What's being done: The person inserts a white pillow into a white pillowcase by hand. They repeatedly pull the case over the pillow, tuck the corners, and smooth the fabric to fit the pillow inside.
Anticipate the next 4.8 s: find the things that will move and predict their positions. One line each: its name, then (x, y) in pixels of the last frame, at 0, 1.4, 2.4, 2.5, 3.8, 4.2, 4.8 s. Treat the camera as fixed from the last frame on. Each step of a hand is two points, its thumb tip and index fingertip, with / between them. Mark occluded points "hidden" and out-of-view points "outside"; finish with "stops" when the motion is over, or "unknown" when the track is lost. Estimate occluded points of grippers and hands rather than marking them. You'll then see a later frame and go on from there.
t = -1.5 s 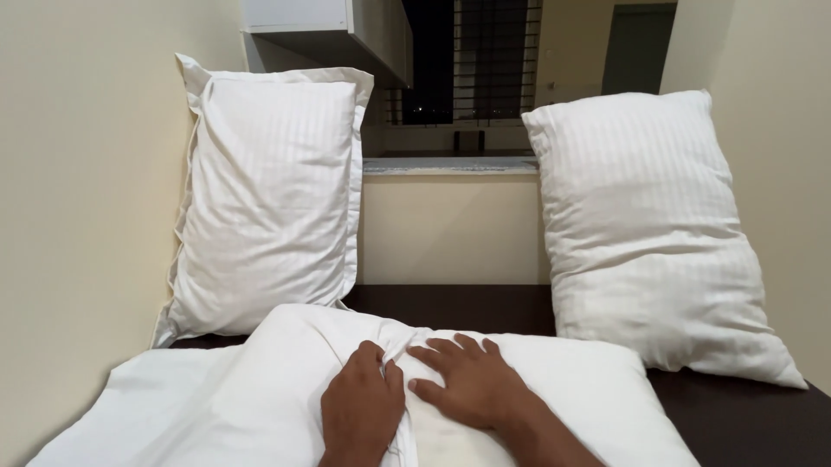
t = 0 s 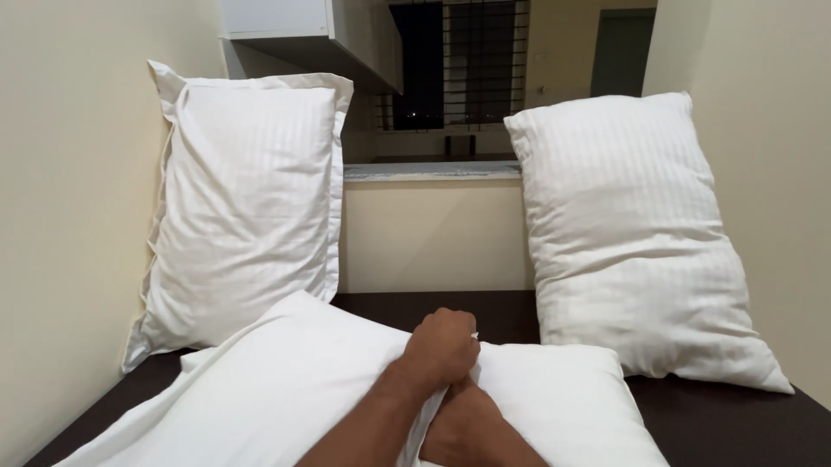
white pillow: (552, 400) (594, 434) (594, 443) (596, 445) (577, 450) (587, 452) (589, 445)
white pillowcase: (273, 396) (247, 457) (262, 450) (262, 450) hidden hidden (250, 460)
left hand: (466, 352)/(458, 349) (418, 439)/(397, 422) outside/(390, 448) outside/(390, 452) unknown
right hand: (415, 417)/(424, 392) (435, 439)/(429, 402) (448, 450)/(444, 393) (444, 448)/(444, 391) (437, 445)/(445, 393) (441, 445)/(448, 392) outside/(446, 419)

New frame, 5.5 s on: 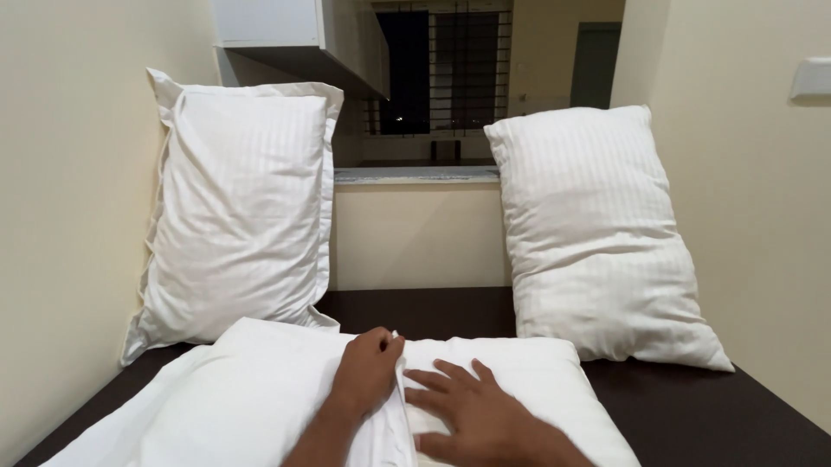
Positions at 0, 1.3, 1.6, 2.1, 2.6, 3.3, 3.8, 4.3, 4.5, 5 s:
white pillow: (519, 389) (513, 376) (521, 376) (515, 383) (522, 392) (541, 401) (552, 415) (557, 416) stops
white pillowcase: (253, 402) (271, 380) (269, 377) (273, 382) (274, 398) (265, 409) (267, 423) (282, 418) (279, 422) (277, 430)
left hand: (401, 338)/(394, 355) (417, 326)/(408, 326) (411, 331)/(407, 332) (426, 328)/(418, 333) (400, 371)/(399, 370) (425, 346)/(422, 350) (423, 396)/(413, 385) (446, 391)/(421, 387) (428, 412)/(417, 409) (437, 426)/(431, 425)
right hand: (419, 437)/(410, 399) (427, 364)/(414, 358) (425, 353)/(420, 347) (417, 376)/(423, 383) (433, 342)/(430, 344) (433, 400)/(431, 383) (438, 398)/(437, 379) (451, 397)/(450, 394) (464, 390)/(441, 377) (441, 387)/(433, 384)

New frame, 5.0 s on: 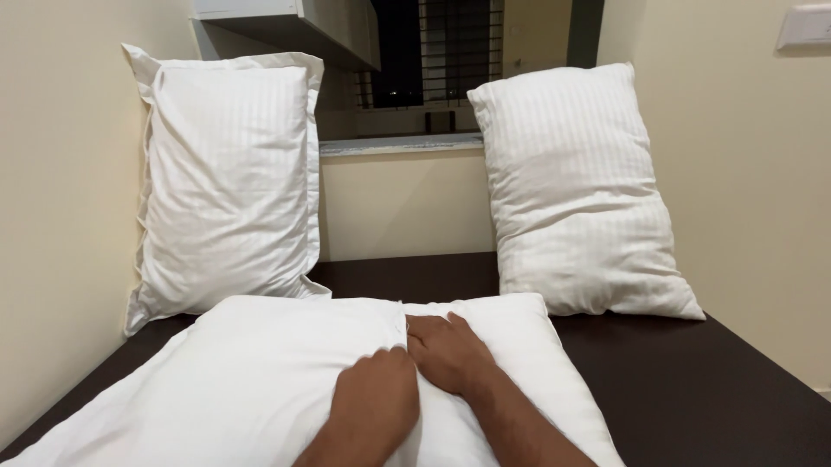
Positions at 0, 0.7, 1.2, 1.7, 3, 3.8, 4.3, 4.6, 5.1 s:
white pillow: (519, 366) (520, 372) (523, 371) (507, 375) (506, 384) (501, 373) (493, 361) (494, 347) (458, 372)
white pillowcase: (247, 383) (247, 397) (242, 400) (242, 402) (232, 409) (229, 392) (233, 383) (237, 371) (246, 352)
left hand: (404, 374)/(400, 374) (418, 417)/(388, 421) (398, 386)/(376, 389) (411, 404)/(390, 411) (412, 466)/(379, 440) (386, 345)/(369, 341) (373, 304)/(363, 301) (375, 299)/(366, 302) (374, 293)/(361, 292)
right hand: (409, 338)/(405, 337) (411, 336)/(412, 330) (410, 399)/(418, 338) (402, 393)/(405, 332) (394, 401)/(406, 341) (397, 403)/(408, 338) (394, 401)/(407, 339) (397, 384)/(406, 332) (406, 312)/(412, 291)

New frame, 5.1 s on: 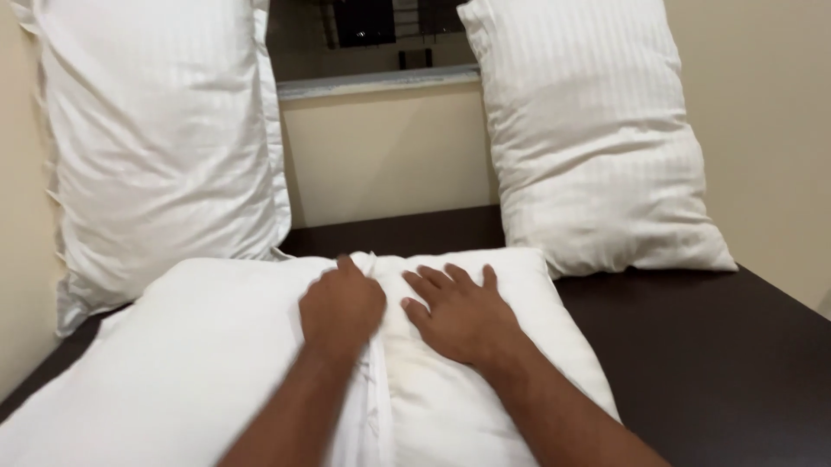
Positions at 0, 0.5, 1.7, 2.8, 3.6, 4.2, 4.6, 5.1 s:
white pillow: (474, 376) (518, 324) (478, 355) (480, 376) (522, 384) (487, 421) (542, 413) (558, 443)
white pillowcase: (201, 370) (208, 344) (260, 361) (258, 386) (179, 402) (157, 428) (261, 417) (229, 453)
left hand: (363, 281)/(346, 279) (401, 250)/(395, 257) (206, 320)/(201, 317) (173, 297)/(151, 300) (17, 327)/outside outside outside (69, 455)/(44, 431)
right hand: (406, 306)/(410, 276) (403, 320)/(401, 292) (428, 300)/(423, 286) (439, 308)/(467, 270) (566, 360)/(569, 194) outside/(577, 331) outside outside/(377, 396)

